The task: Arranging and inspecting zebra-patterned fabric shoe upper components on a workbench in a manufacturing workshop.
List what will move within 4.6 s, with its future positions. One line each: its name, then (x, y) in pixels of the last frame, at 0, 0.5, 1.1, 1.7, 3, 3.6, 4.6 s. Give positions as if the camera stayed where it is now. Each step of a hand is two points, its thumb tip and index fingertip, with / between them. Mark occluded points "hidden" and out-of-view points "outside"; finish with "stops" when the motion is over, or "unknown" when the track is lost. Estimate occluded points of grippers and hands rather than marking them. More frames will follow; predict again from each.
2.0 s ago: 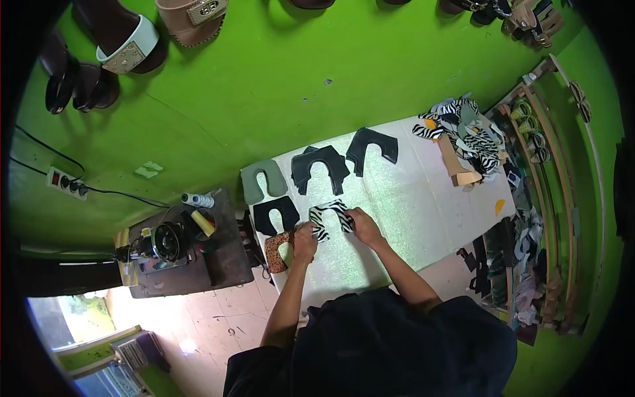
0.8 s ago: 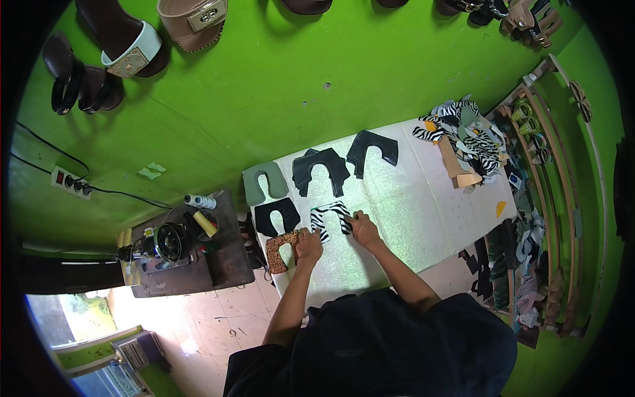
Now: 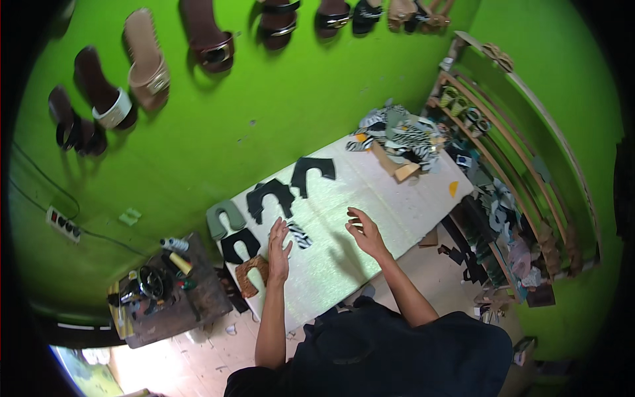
zebra-patterned U-shaped shoe upper: hidden (414, 142) (414, 142) (414, 142) (410, 141) (404, 142) (424, 128)
left hand: (278, 231)/(281, 220) (395, 219)/(390, 210) (436, 191)/(429, 185) (415, 151)/(409, 150) (407, 150)/(399, 151) (405, 159)/(397, 157) (422, 143)/(420, 139)
right hand: (348, 226)/(349, 210) (431, 223)/(434, 209) (458, 203)/(460, 191) (444, 160)/(444, 151) (418, 154)/(414, 147) (416, 158)/(414, 153) (429, 139)/(427, 129)

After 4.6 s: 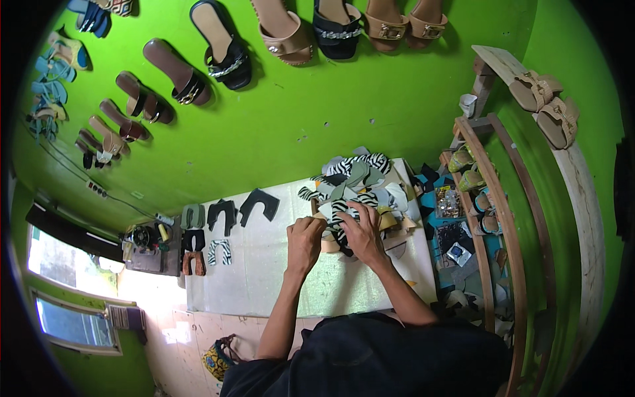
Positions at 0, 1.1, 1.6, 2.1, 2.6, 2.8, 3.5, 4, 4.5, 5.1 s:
zebra-patterned U-shaped shoe upper: (339, 211) (231, 287) (215, 276) (213, 262) (220, 255) (222, 251) (231, 245) (231, 246) (233, 245) (221, 244)
left hand: (323, 231)/(322, 225) (227, 310)/(224, 303) (210, 299)/(208, 291) (204, 282)/(205, 276) (207, 270)/(209, 264) (209, 265)/(211, 260) (219, 260)/(221, 254) (222, 265)/(224, 259) (223, 268)/(225, 261) (193, 252)/(200, 248)
right hand: (344, 227)/(343, 214) (249, 298)/(242, 286) (229, 284)/(221, 274) (226, 271)/(219, 261) (230, 267)/(225, 257) (230, 265)/(228, 255) (238, 256)/(236, 246) (237, 260)/(236, 251) (237, 263)/(238, 254) (221, 263)/(232, 255)

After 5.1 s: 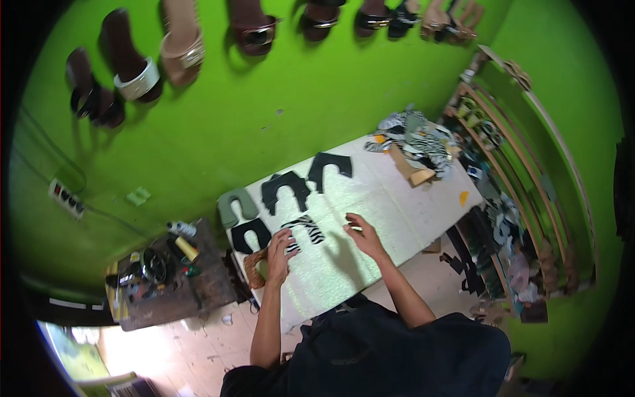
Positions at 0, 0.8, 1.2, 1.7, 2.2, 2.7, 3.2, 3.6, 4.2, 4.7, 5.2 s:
zebra-patterned U-shaped shoe upper: hidden (431, 152) (431, 152) (431, 152) (431, 152) (425, 150) (442, 138) (449, 142) (411, 181) (377, 243) (337, 262)
left hand: (286, 239)/(289, 231) (420, 227)/(418, 223) (441, 212)/(439, 207) (428, 177)/(426, 175) (418, 165)/(415, 164) (416, 166)/(411, 167) (430, 142)/(430, 139) (445, 150)/(446, 145) (395, 208)/(393, 207) (377, 275)/(367, 270) (337, 296)/(326, 289)
right hand: (345, 228)/(348, 215) (450, 236)/(451, 225) (468, 221)/(469, 211) (462, 190)/(463, 181) (447, 166)/(446, 157) (438, 164)/(435, 155) (448, 150)/(447, 137) (451, 150)/(448, 145) (431, 180)/(425, 178) (400, 234)/(394, 226) (366, 254)/(355, 248)

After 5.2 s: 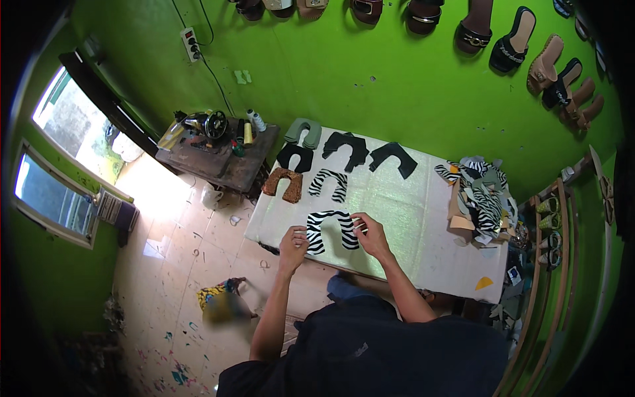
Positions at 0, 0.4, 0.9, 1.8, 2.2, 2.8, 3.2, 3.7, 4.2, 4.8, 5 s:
zebra-patterned U-shaped shoe upper: (330, 215) (326, 195) (331, 186) (336, 179) (337, 183) (339, 183) (337, 176) stops
left hand: (307, 243)/(306, 230) (301, 219)/(301, 207) (305, 200)/(310, 194) (311, 191)/(318, 186) (313, 197)/(318, 190) (316, 209)/(320, 201) (318, 179)/(324, 178) (353, 192)/(363, 193) (413, 251)/(417, 250) (454, 265)/(456, 262) (464, 248)/(464, 247)
right hand: (357, 231)/(353, 218) (348, 211)/(345, 199) (347, 204)/(347, 193) (348, 197)/(349, 187) (348, 200)/(349, 191) (338, 208)/(339, 199) (353, 199)/(360, 190) (390, 231)/(404, 228) (432, 293)/(445, 289) (467, 300)/(477, 294) (478, 285)/(488, 279)

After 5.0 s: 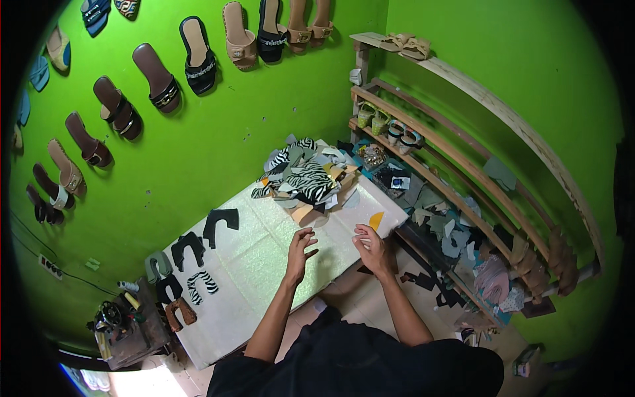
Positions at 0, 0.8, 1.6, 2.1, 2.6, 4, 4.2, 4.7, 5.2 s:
zebra-patterned U-shaped shoe upper: (312, 183) (312, 183) (307, 183) (307, 177) (287, 171) (212, 309) (205, 304) (184, 284) (190, 277)
left hand: (307, 235)/(311, 231) (294, 194)/(295, 194) (308, 198)/(299, 200) (306, 194)/(297, 195) (291, 191)/(288, 195) (223, 336)/(217, 332) (214, 333)/(206, 324) (191, 315)/(183, 306) (190, 306)/(187, 297)
right hand: (354, 240)/(359, 227) (330, 185)/(330, 176) (323, 188)/(318, 177) (322, 186)/(318, 177) (305, 193)/(299, 181) (240, 308)/(227, 298) (230, 305)/(219, 296) (210, 290)/(198, 281) (211, 291)/(202, 279)

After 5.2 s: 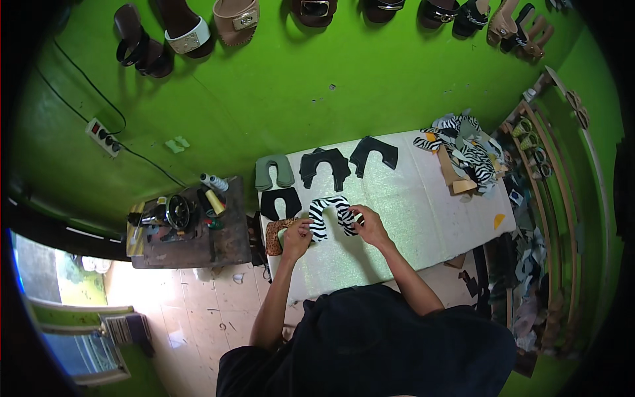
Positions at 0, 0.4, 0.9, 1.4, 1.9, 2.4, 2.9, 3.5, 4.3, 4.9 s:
left hand: (310, 234)/(311, 222) (308, 225)/(310, 216) (311, 225)/(314, 217) (312, 229)/(314, 219) (314, 234)/(318, 220) (318, 231)/(316, 222) (334, 204)/(338, 197) (432, 233)/(433, 228) (480, 211)/(479, 209) (472, 177)/(469, 177)
right hand: (353, 226)/(349, 210) (349, 219)/(345, 205) (350, 217)/(345, 207) (348, 221)/(346, 208) (338, 228)/(345, 209) (339, 225)/(349, 206) (374, 221)/(392, 206) (454, 255)/(468, 243) (495, 231)/(504, 220) (493, 190)/(498, 180)

